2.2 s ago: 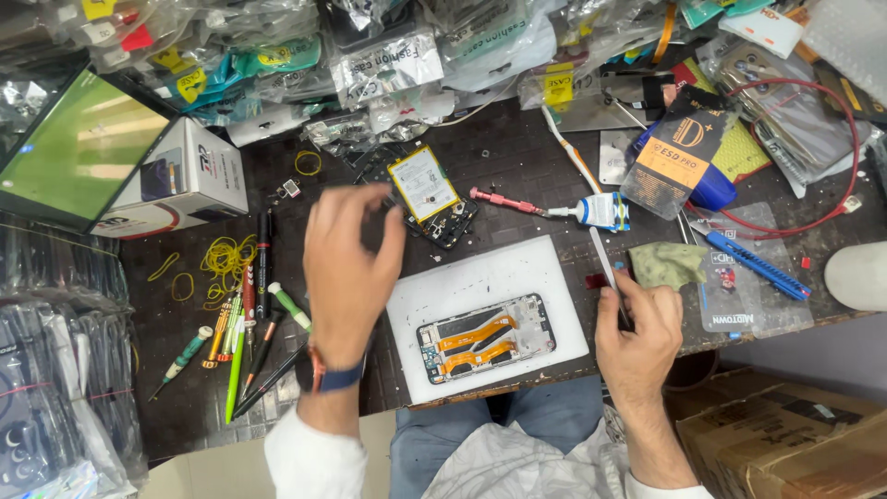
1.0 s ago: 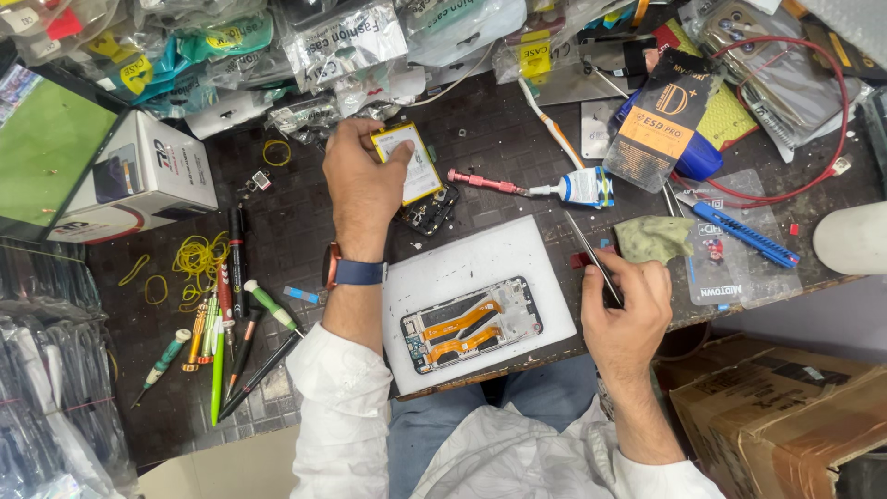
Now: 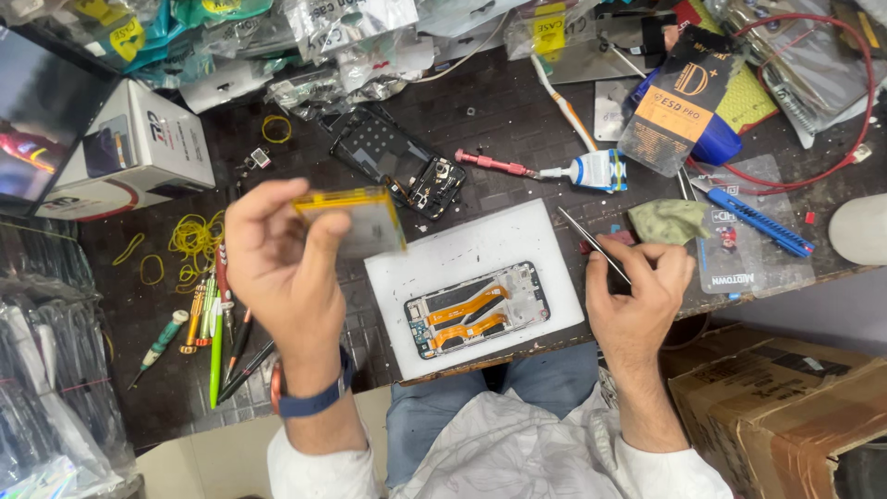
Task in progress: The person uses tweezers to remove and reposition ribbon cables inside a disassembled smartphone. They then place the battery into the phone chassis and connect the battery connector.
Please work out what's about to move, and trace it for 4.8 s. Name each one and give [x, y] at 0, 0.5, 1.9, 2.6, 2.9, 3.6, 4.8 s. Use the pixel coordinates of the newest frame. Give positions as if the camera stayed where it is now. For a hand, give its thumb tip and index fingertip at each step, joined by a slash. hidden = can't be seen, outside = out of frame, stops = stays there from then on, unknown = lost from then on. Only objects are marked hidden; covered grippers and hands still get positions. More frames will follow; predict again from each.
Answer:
yellow-edged phone battery: [355, 222] [444, 352] [465, 323] stops
left hand: [340, 211]/[297, 192] [429, 344]/[422, 312] [392, 357]/[392, 316] [395, 355]/[395, 317] [396, 354]/[395, 315] [406, 361]/[424, 326] [388, 349]/[389, 318]
right hand: [596, 255]/[601, 239] [517, 391]/[531, 344] [493, 341]/[507, 315] [490, 345]/[503, 318] [483, 344]/[488, 325] [464, 363]/[459, 319] [591, 285]/[579, 279]

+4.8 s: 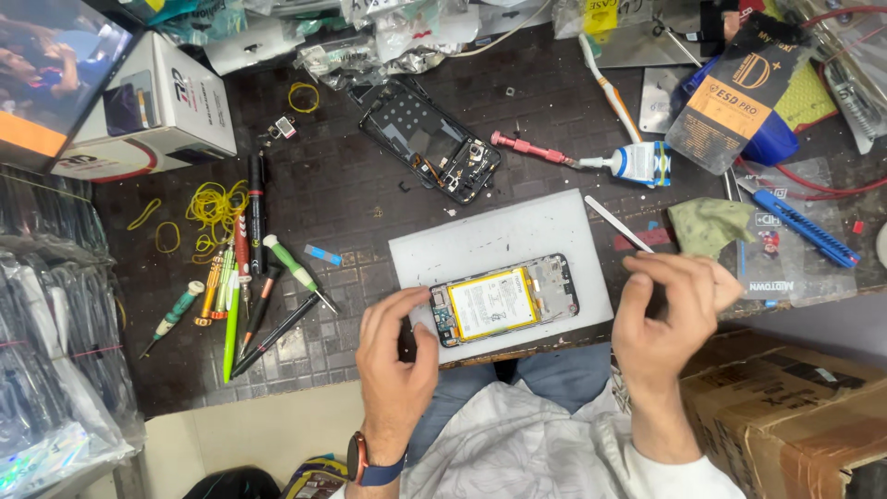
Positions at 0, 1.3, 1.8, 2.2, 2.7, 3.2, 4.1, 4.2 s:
small black phone speaker cover: hidden hidden [460, 167] [422, 156] [430, 310] [432, 321] [440, 309] [440, 309]
left hand: [420, 324]/[424, 293] [485, 171]/[468, 167] [473, 165]/[462, 163] [418, 172]/[404, 167] [438, 329]/[424, 312] [434, 338]/[428, 316] [446, 317]/[429, 302] [444, 315]/[425, 298]
right hand: [639, 274]/[628, 267] [633, 267]/[624, 259] [631, 266]/[623, 259] [633, 267]/[622, 260] [627, 269]/[616, 262] stops

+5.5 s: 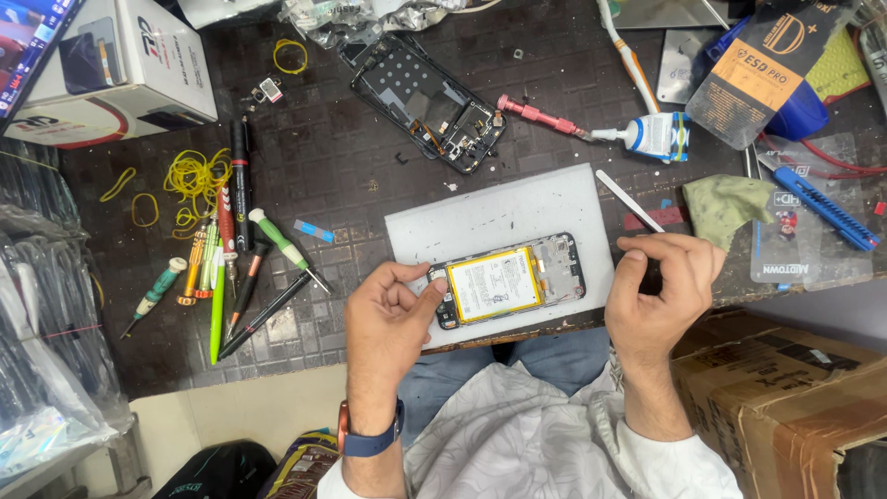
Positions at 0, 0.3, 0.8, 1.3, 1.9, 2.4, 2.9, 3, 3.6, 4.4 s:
pink screwdriver: [541, 116] [541, 116] [541, 116] [541, 116] [541, 116] [541, 116] [541, 116] [541, 116] [532, 96] outside
left hand: [441, 284]/[431, 274] [442, 283]/[429, 274] [440, 272]/[429, 270] [440, 286]/[434, 268] [456, 315]/[444, 281] [456, 321]/[442, 282] [449, 327]/[440, 286] [450, 329]/[440, 290] [450, 321]/[439, 282] [451, 314]/[442, 277]
right hand: [637, 251]/[625, 250] [638, 251]/[626, 251] [638, 252]/[627, 249] [637, 251]/[626, 250] [638, 250]/[627, 245] [637, 254]/[628, 250] [643, 257]/[632, 253] [639, 258]/[628, 253] [550, 113]/[558, 93] [613, 29]/[611, 22]

